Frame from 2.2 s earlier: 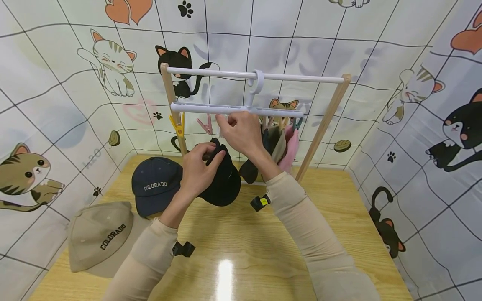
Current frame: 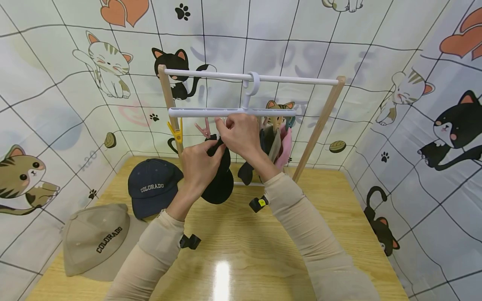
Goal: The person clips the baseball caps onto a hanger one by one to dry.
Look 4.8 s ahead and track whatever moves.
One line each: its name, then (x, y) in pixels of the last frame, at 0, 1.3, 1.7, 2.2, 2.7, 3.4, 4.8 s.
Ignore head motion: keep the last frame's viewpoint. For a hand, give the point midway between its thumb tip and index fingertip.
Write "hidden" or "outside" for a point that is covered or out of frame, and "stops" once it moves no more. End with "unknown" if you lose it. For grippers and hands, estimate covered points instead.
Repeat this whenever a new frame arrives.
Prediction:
black baseball cap: (221, 176) (218, 176) (221, 176) (219, 176) (217, 170) (216, 169) (212, 163)
white hanger with colored clips: (240, 112) (240, 112) (240, 112) (239, 112) (233, 110) stops
left hand: (224, 142) (223, 140) (222, 138) (223, 139) (223, 138) (224, 141) (208, 166)

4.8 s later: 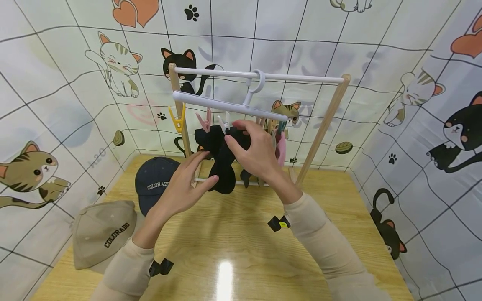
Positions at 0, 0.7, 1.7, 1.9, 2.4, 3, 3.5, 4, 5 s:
beige Colorado baseball cap: (105, 233) (105, 233) (105, 233) (105, 233) (105, 233) (105, 233) (124, 224) (129, 219) (149, 199)
left hand: (215, 165) (194, 168) (166, 165) (158, 166) (123, 178) (103, 198) (92, 209) (100, 207) (133, 199)
right hand: (233, 131) (228, 133) (214, 128) (212, 127) (210, 122) (211, 120) (207, 120) stops

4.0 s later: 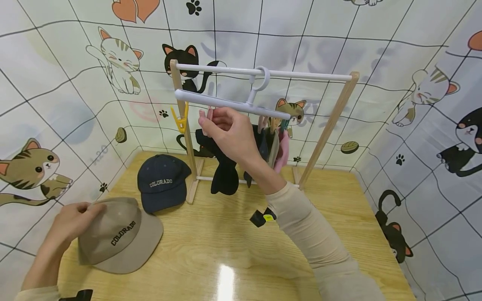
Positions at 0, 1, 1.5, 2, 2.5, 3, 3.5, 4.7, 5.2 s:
beige Colorado baseball cap: (119, 235) (137, 224) (171, 202) (192, 193) (203, 189) (203, 187) (207, 185) (210, 187) (212, 186)
white hanger with colored clips: (241, 106) (240, 107) (242, 107) (244, 108) (244, 108) (246, 108) (250, 108) stops
left hand: (101, 205) (134, 199) (167, 182) (192, 171) (205, 165) (211, 162) (218, 158) stops
right hand: (207, 119) (207, 117) (209, 115) (210, 118) (210, 119) (210, 122) (214, 126) (218, 131) (221, 131)

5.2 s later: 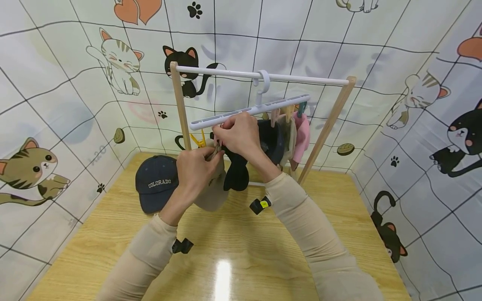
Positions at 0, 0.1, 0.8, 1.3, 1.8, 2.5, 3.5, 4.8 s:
beige Colorado baseball cap: (212, 186) (213, 186) (215, 185) (214, 186) (211, 187) (213, 183) (207, 170) (207, 170)
white hanger with colored clips: (252, 111) (252, 111) (251, 111) (250, 111) (250, 109) (248, 109) (245, 110) (242, 108)
left hand: (221, 158) (221, 158) (221, 156) (222, 151) (219, 152) (219, 152) (187, 158) (160, 166)

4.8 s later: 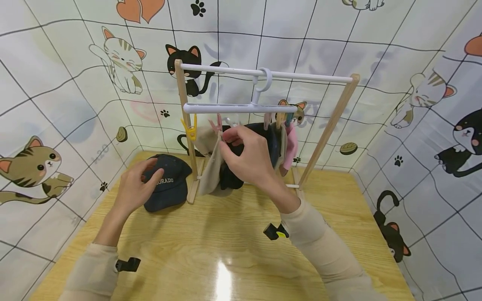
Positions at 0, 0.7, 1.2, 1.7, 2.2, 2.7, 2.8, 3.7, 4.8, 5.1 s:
navy Colorado baseball cap: (167, 182) (167, 182) (169, 180) (167, 181) (167, 182) (160, 188) (159, 190) (162, 194) (171, 191) (177, 189)
left hand: (163, 165) (159, 163) (159, 160) (161, 155) (162, 155) (157, 158) (156, 159) (164, 169) (177, 166) (181, 166)
right hand: (224, 140) (205, 137) (201, 135) (197, 131) (194, 132) (193, 128) (193, 127) (191, 125) (193, 122) (195, 122)

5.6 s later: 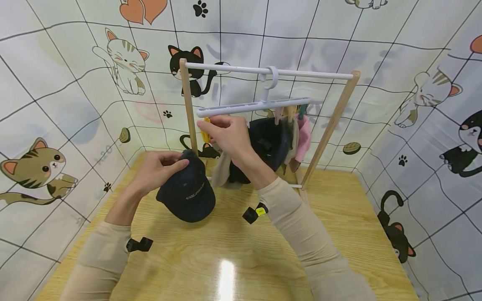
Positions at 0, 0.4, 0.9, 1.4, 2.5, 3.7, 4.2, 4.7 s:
navy Colorado baseball cap: (188, 188) (191, 187) (200, 183) (200, 181) (207, 184) (210, 185) stops
white hanger with colored clips: (258, 105) (265, 106) (270, 106) stops
left hand: (191, 162) (195, 161) (202, 158) (204, 156) (214, 158) (217, 158) stops
right hand: (204, 123) (210, 124) (213, 126) (213, 128) (216, 132) (215, 133) (217, 135) (220, 137)

